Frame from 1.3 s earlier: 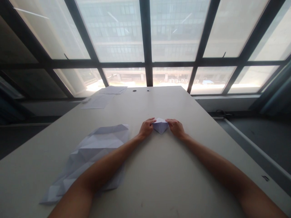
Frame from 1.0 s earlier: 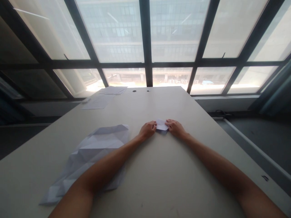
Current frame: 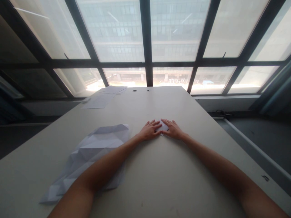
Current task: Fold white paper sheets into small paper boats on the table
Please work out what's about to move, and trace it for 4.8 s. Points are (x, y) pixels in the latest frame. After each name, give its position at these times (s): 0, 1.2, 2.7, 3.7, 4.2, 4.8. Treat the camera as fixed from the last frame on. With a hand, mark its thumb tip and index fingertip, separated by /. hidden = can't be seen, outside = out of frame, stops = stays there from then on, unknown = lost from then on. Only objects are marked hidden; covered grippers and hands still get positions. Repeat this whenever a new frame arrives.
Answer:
left hand: (162, 132)/(163, 124) (161, 133)/(161, 123) (158, 126)/(159, 128) (160, 131)/(162, 123) stops
right hand: (161, 131)/(161, 120) (161, 131)/(159, 122) (165, 126)/(164, 129) (162, 130)/(158, 124) (161, 131)/(159, 122) (162, 130)/(162, 121)

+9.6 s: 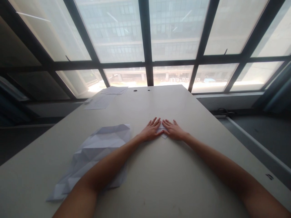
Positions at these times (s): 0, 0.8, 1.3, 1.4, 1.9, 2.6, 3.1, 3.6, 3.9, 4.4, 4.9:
left hand: (163, 132)/(163, 121) (164, 134)/(163, 122) (164, 134)/(164, 122) (164, 134)/(163, 122) (164, 134)/(163, 122) (164, 137)/(163, 122) (164, 135)/(164, 123) (160, 127)/(161, 126) (161, 124)/(161, 123) (155, 125)/(162, 122) (163, 132)/(163, 122)
right hand: (162, 131)/(161, 121) (164, 130)/(161, 121) (163, 135)/(161, 122) (163, 135)/(161, 121) (163, 134)/(161, 121) (164, 137)/(161, 121) (164, 136)/(161, 123) (165, 127)/(164, 125) (165, 124)/(163, 124) (167, 126)/(160, 123) (164, 129)/(161, 122)

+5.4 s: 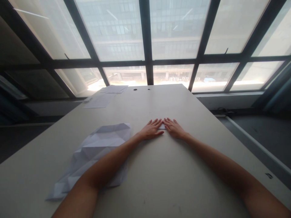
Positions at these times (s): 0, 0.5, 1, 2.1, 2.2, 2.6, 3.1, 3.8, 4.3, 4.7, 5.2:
left hand: (164, 132)/(164, 121) (162, 129)/(161, 120) (161, 128)/(162, 121) (162, 129)/(163, 122) (161, 129)/(163, 122) (162, 128)/(163, 123) (163, 131)/(163, 122) (163, 129)/(161, 126) (160, 127)/(163, 124) (164, 132)/(165, 122) (164, 131)/(165, 122)
right hand: (165, 126)/(162, 121) (170, 123)/(168, 118) (165, 128)/(159, 123) (163, 128)/(160, 123) (163, 128)/(161, 123) (163, 128)/(161, 123) (164, 128)/(160, 124) (163, 129)/(160, 126) (166, 125)/(162, 122) (162, 130)/(162, 120) (163, 128)/(163, 121)

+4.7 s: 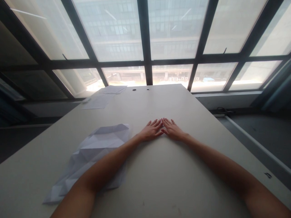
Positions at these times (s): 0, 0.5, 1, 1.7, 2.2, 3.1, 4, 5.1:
left hand: (163, 133)/(164, 122) (163, 132)/(164, 123) (163, 130)/(158, 120) (160, 128)/(160, 122) (160, 127)/(160, 124) (157, 124)/(161, 122) (162, 128)/(163, 124) (163, 130)/(165, 123)
right hand: (161, 130)/(161, 121) (162, 129)/(163, 121) (164, 127)/(167, 119) (163, 127)/(165, 123) (163, 127)/(164, 123) (166, 123)/(162, 121) (163, 128)/(159, 124) (164, 128)/(160, 122)

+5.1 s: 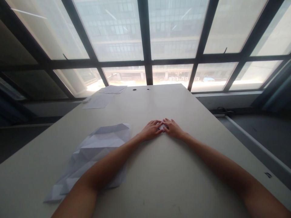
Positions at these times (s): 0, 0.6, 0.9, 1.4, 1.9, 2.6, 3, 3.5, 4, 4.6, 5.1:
left hand: (163, 130)/(165, 123) (163, 130)/(163, 121) (163, 129)/(164, 121) (160, 127)/(164, 123) (163, 130)/(163, 121) (162, 129)/(161, 121) (163, 130)/(162, 121) (161, 128)/(162, 122) (163, 132)/(162, 121) (163, 132)/(163, 120) (161, 125)/(161, 116)

